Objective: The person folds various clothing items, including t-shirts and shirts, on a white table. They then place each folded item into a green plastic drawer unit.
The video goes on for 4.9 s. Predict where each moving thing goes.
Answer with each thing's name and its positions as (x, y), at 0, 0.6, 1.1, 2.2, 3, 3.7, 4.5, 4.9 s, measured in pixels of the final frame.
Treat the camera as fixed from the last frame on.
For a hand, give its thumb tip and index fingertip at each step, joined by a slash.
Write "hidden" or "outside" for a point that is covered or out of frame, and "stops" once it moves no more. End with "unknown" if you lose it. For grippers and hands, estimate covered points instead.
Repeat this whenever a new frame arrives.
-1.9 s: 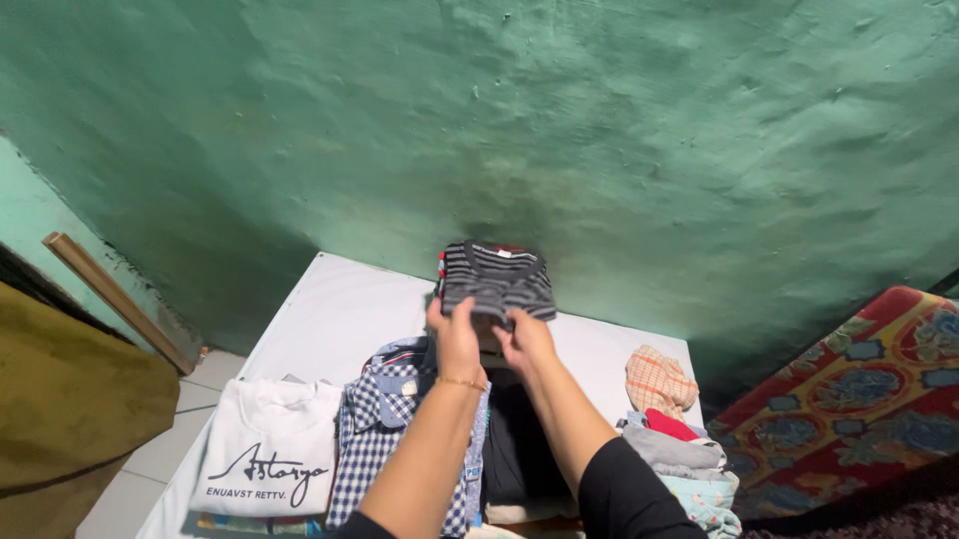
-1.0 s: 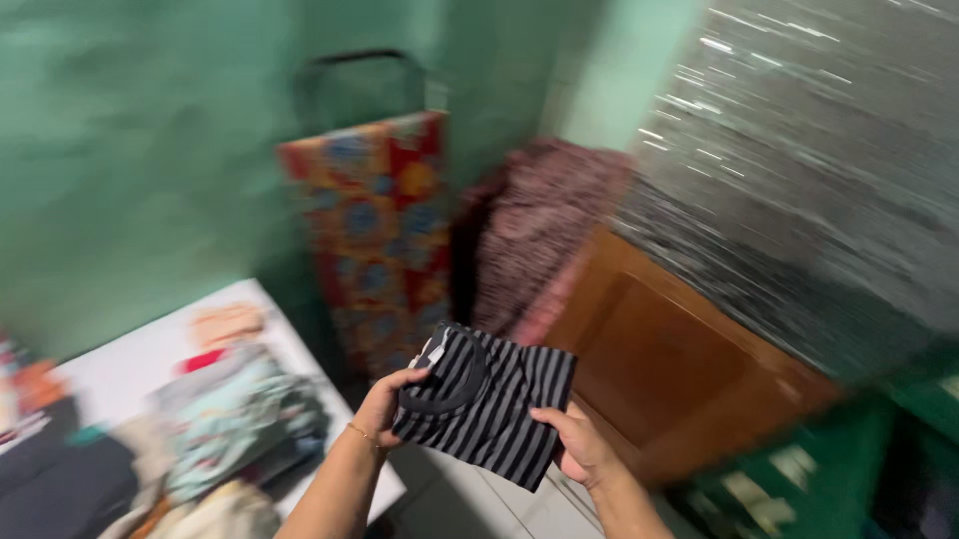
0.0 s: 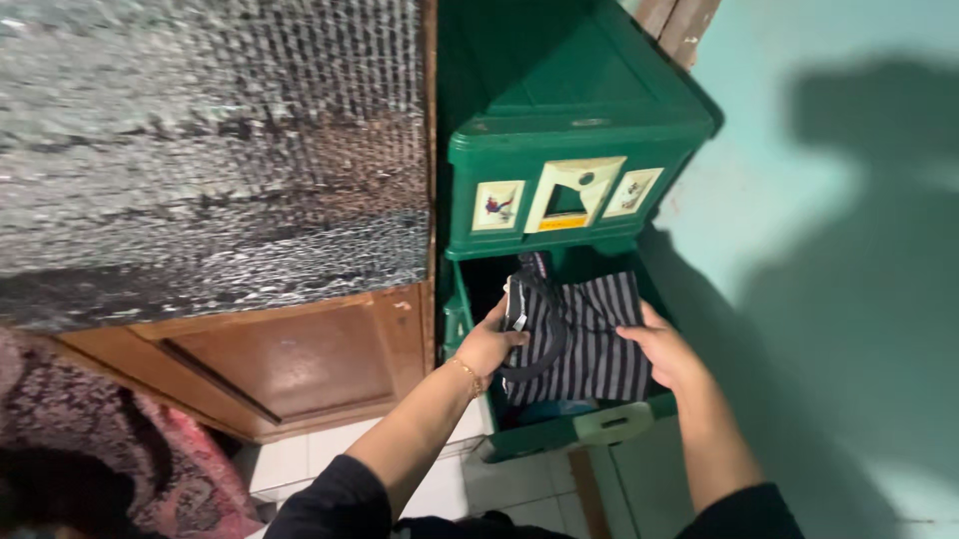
black and gray striped shirt: (577, 341) (560, 356) hidden hidden hidden hidden hidden (550, 371)
left hand: (523, 342)/(516, 293) (539, 372)/(535, 360) (521, 357)/(512, 328) outside outside unknown
right hand: (619, 333)/(618, 294) (592, 369)/(589, 322) (547, 338)/(525, 292) outside outside unknown

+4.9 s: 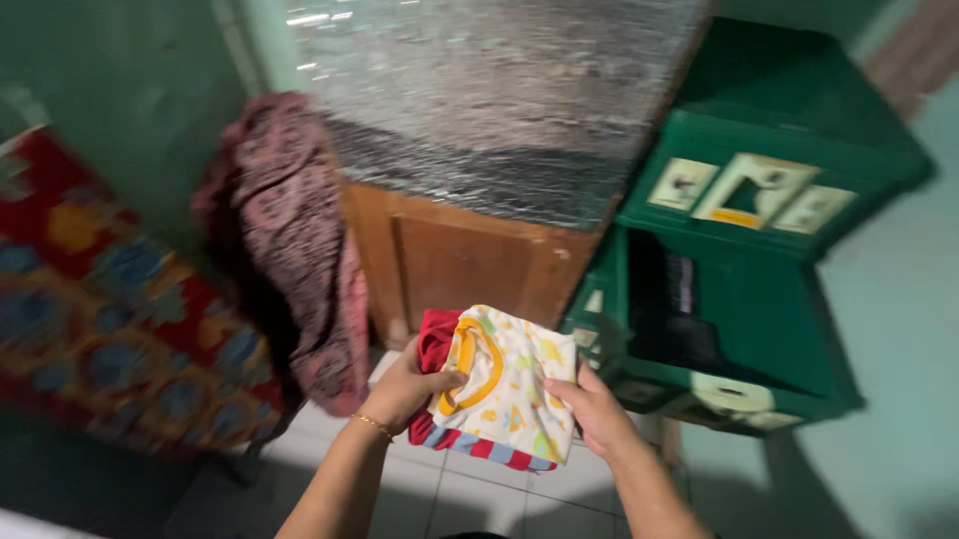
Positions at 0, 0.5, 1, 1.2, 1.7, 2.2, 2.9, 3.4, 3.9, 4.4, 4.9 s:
yellow-patterned white and red shirt bundle: (499, 385) (712, 296) (716, 270) (709, 272) (723, 247) hidden hidden hidden hidden hidden hidden
left hand: (462, 375)/(458, 337) (674, 291)/(660, 261) (689, 257)/(657, 241) (703, 251)/(668, 235) (727, 259)/(717, 245) (576, 357)/(552, 324) outside outside outside outside outside
right hand: (550, 384)/(550, 346) (764, 315)/(760, 296) (750, 278)/(752, 258) (733, 269)/(748, 252) (719, 267)/(712, 246) (590, 313)/(573, 274) outside outside outside outside outside

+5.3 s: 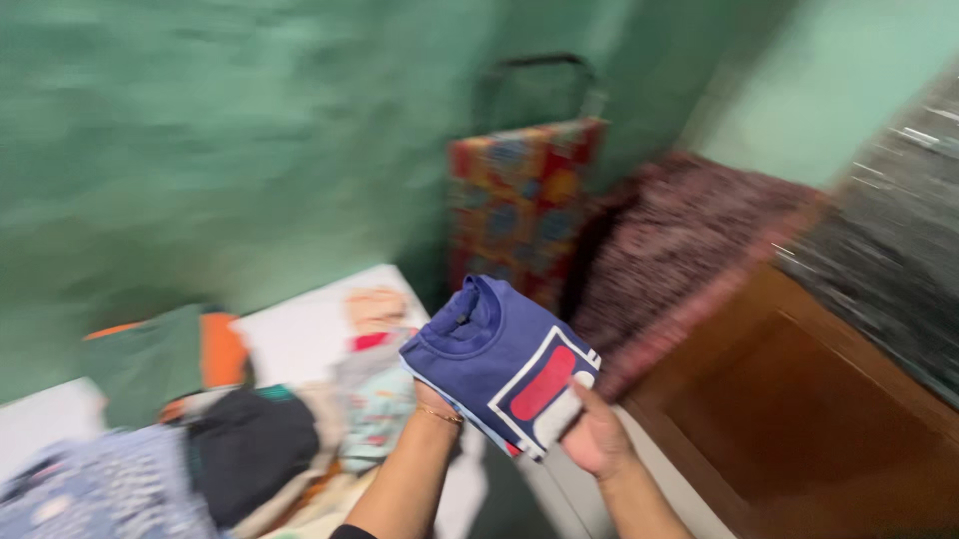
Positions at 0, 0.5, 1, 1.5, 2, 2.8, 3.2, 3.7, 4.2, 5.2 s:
blue shirt with red-white logo: (502, 364) (788, 467) outside outside outside hidden hidden hidden hidden hidden
left hand: (429, 323)/(471, 302) (720, 403)/(727, 392) outside outside outside (721, 514)/(711, 455) (536, 492)/(512, 446) (322, 428)/(287, 403) (214, 426)/(193, 405) (228, 430)/(204, 412)
right hand: (569, 382)/(547, 362) (837, 505)/(819, 485) outside outside outside (804, 480)/(796, 421) (581, 454)/(558, 398) (315, 363)/(300, 357) (216, 354)/(234, 353) (207, 333)/(201, 340)

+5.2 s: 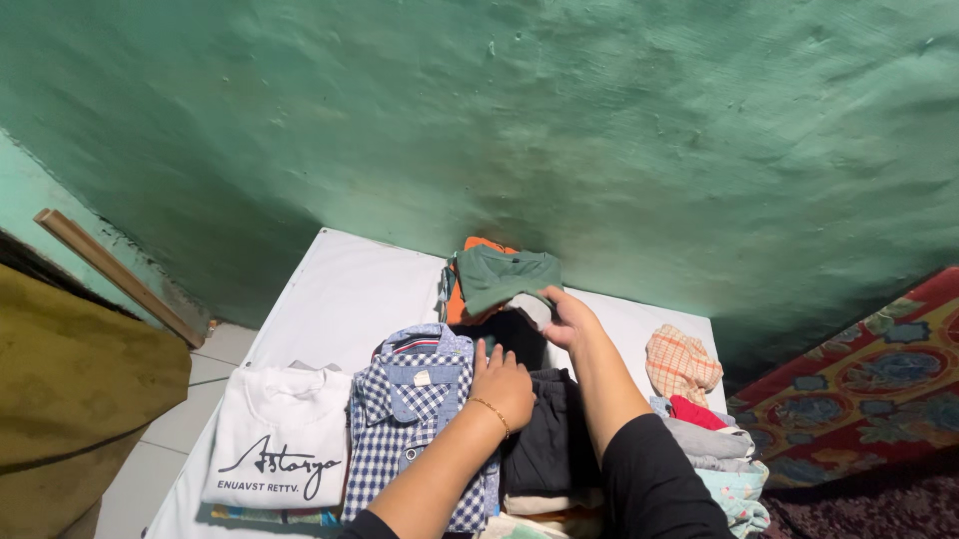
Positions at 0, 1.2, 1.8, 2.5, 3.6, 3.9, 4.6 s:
green and orange shirt bundle: (505, 280) (866, 537) outside hidden hidden hidden outside
left hand: (531, 397)/(517, 363) (743, 426)/(830, 433) outside unknown
right hand: (541, 289)/(531, 291) outside outside unknown

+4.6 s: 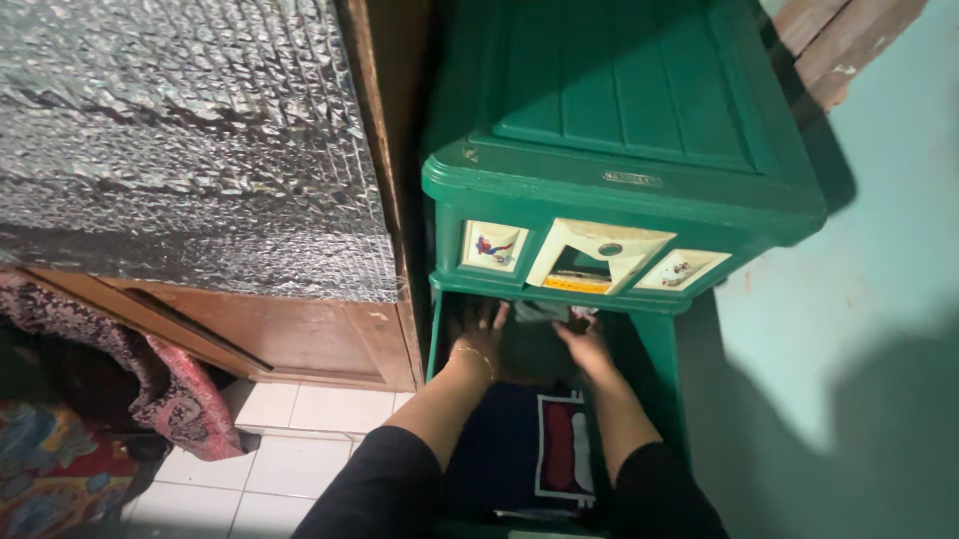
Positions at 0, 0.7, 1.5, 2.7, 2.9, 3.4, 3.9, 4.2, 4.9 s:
left hand: (521, 377)/(501, 304) (508, 309)/(511, 291) (513, 379)/(504, 316) outside outside outside outside outside outside
right hand: (557, 322)/(570, 316) (563, 321)/(572, 299) (551, 312)/(559, 303) outside outside outside outside outside outside

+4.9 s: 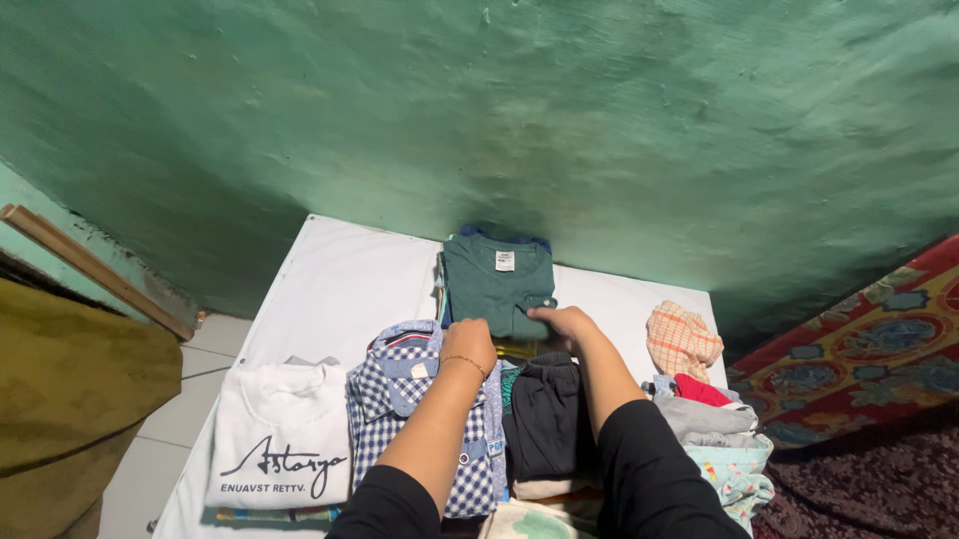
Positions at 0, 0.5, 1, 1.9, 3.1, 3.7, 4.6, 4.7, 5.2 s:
dark teal and navy shirt bundle: (498, 284) (503, 271) (672, 437) outside outside hidden hidden hidden hidden
left hand: (482, 341)/(482, 335) (503, 344)/(502, 337) (627, 362)/(663, 371) outside outside outside outside/(656, 514) outside/(629, 474) (495, 331)/(492, 305)
right hand: (529, 308)/(534, 318) (541, 259)/(533, 257) (814, 478)/(763, 445) outside outside outside outside/(719, 479) (685, 480)/(677, 427) (537, 318)/(540, 313)

